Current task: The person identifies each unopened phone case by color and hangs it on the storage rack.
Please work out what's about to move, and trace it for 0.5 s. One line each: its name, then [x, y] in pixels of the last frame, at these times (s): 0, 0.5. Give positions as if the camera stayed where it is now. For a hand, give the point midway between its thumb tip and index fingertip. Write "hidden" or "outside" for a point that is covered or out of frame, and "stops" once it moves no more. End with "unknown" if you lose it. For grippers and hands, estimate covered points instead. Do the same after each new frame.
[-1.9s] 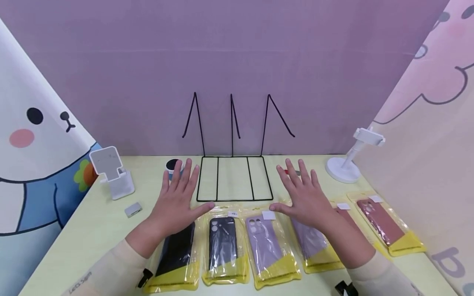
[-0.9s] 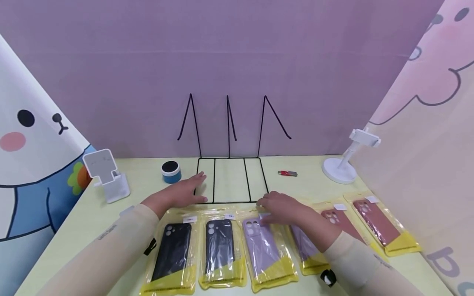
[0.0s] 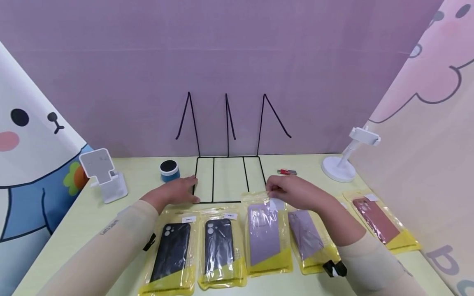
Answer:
packaged purple phone case: [267, 234] [268, 198]
right hand: [267, 196] [278, 181]

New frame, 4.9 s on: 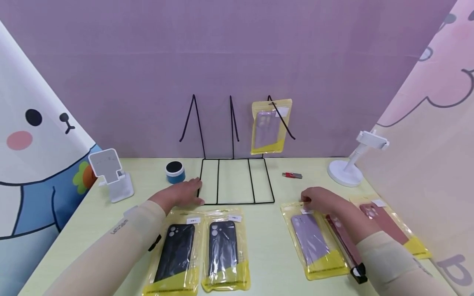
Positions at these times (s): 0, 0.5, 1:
packaged purple phone case: [313, 239] [308, 225] [287, 194]
right hand: [302, 206] [303, 188] [301, 175]

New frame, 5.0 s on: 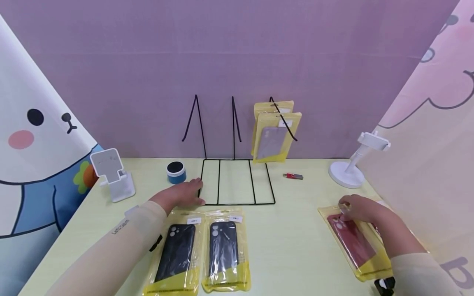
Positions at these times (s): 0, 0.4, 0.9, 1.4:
packaged red phone case: [356, 241] [355, 242] [353, 242] [331, 230]

